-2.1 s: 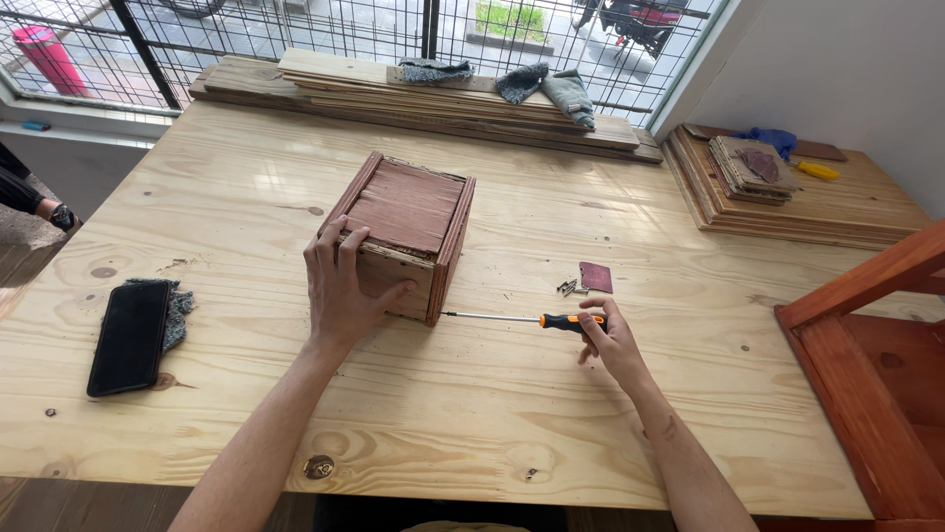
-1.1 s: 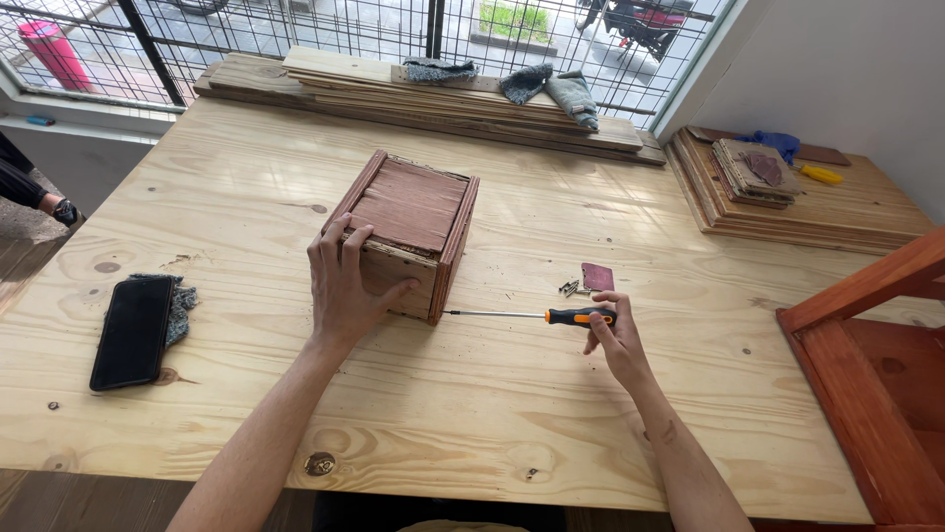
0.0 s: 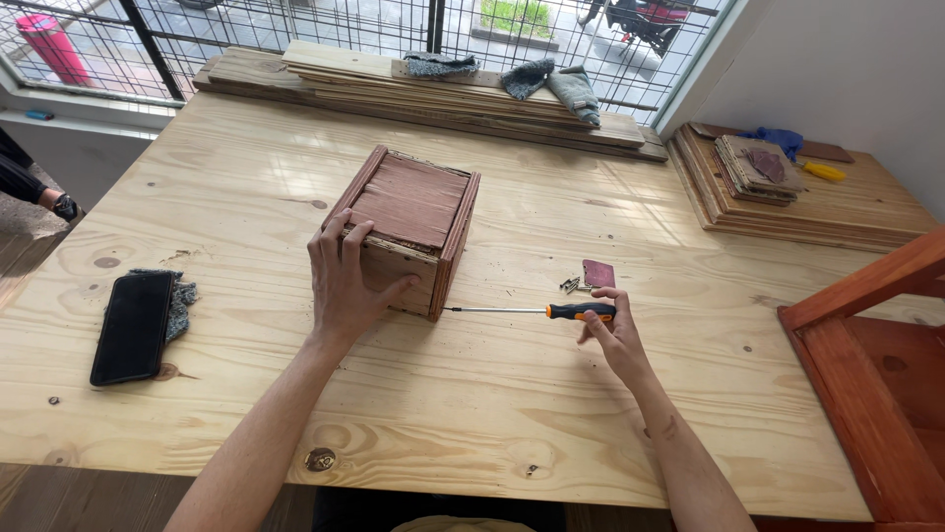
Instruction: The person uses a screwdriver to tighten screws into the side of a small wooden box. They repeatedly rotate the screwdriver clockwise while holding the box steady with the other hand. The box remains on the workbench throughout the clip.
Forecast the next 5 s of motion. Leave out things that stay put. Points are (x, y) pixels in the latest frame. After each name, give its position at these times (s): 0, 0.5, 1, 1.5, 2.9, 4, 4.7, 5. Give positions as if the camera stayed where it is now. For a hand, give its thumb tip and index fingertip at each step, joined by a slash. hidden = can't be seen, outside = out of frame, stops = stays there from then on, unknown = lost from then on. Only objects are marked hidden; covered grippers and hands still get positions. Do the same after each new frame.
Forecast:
black and orange screwdriver: (549, 310) (548, 314) (551, 315) (538, 328) (556, 312) (539, 318) stops
left hand: (417, 278)/(370, 223) (418, 279)/(371, 222) (436, 291)/(424, 250) (440, 306)/(445, 296) (406, 252)/(403, 231) (421, 282)/(375, 228) (427, 289)/(373, 241) (436, 291)/(394, 245)
right hand: (591, 310)/(595, 296) (590, 312)/(591, 303) (590, 312)/(590, 299) (577, 319)/(580, 302) (587, 321)/(590, 302) (581, 313)/(572, 318) (580, 316)/(571, 307) (576, 316)/(578, 300)

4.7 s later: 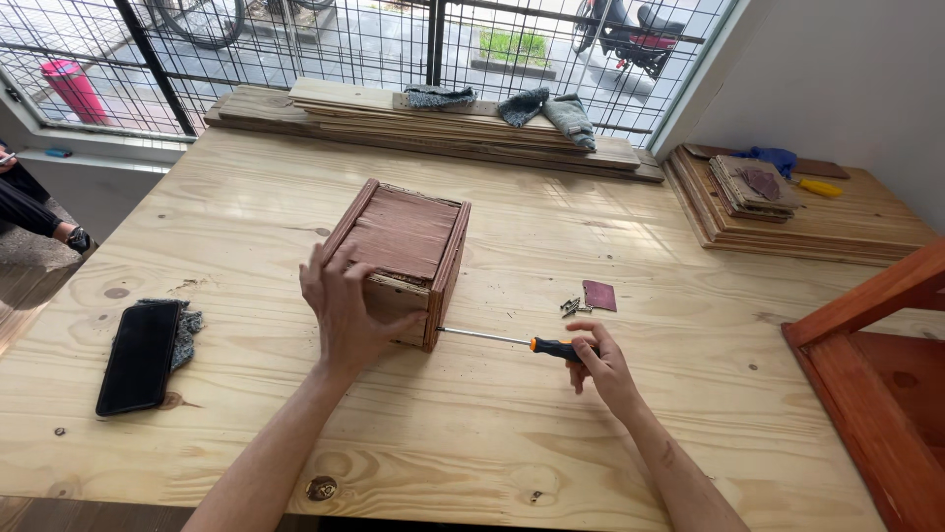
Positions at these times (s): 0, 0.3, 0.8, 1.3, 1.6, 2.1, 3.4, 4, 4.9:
left hand: (426, 314)/(371, 268) (433, 316)/(392, 272) (430, 320)/(404, 275) (430, 318)/(404, 278) (434, 317)/(401, 276) (433, 321)/(402, 275) (432, 320)/(402, 274) (430, 321)/(403, 274) (439, 326)/(451, 308)

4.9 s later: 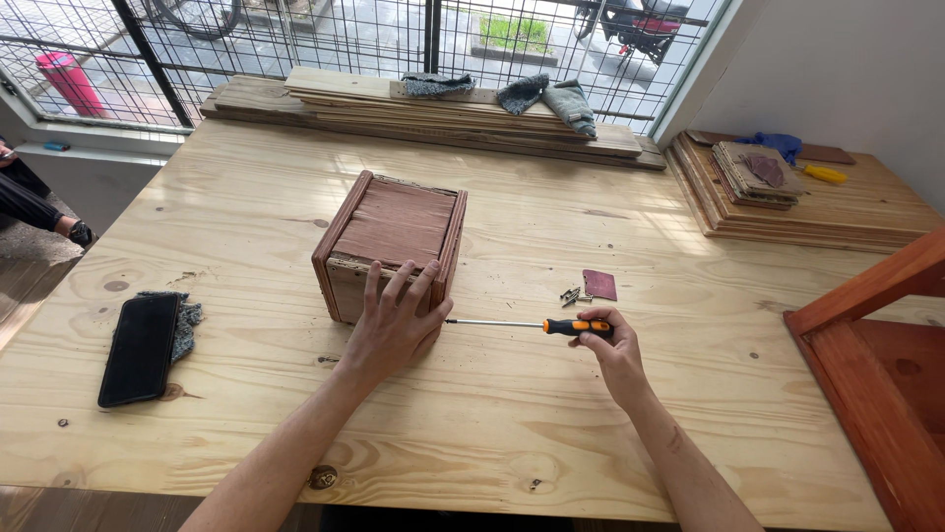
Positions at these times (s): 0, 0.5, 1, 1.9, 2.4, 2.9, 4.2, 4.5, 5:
black and orange screwdriver: (546, 325) (557, 322) (567, 351) (551, 369) (558, 321) stops
left hand: (440, 317)/(451, 298) (447, 318)/(444, 308) (443, 322)/(446, 317) (557, 303)/(564, 303) (449, 307)/(430, 262) stops
right hand: (583, 328)/(584, 316) (594, 321)/(597, 314) (597, 326)/(599, 324) (579, 354)/(576, 345) (599, 324)/(594, 317) (592, 323)/(587, 323) (588, 316)/(576, 325) (585, 317)/(572, 312) (605, 309)/(593, 305)

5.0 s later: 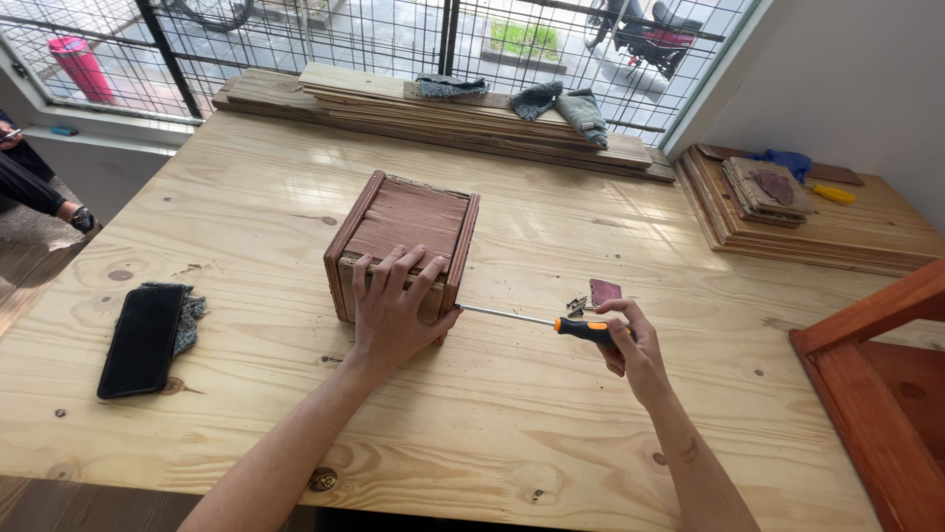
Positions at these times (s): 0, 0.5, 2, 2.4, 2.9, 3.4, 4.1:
right hand: (613, 317)/(600, 312) (602, 314)/(586, 322) (591, 337)/(587, 321) (593, 337)/(588, 312) (601, 330)/(586, 318) (594, 336)/(585, 317) (595, 335)/(593, 316)

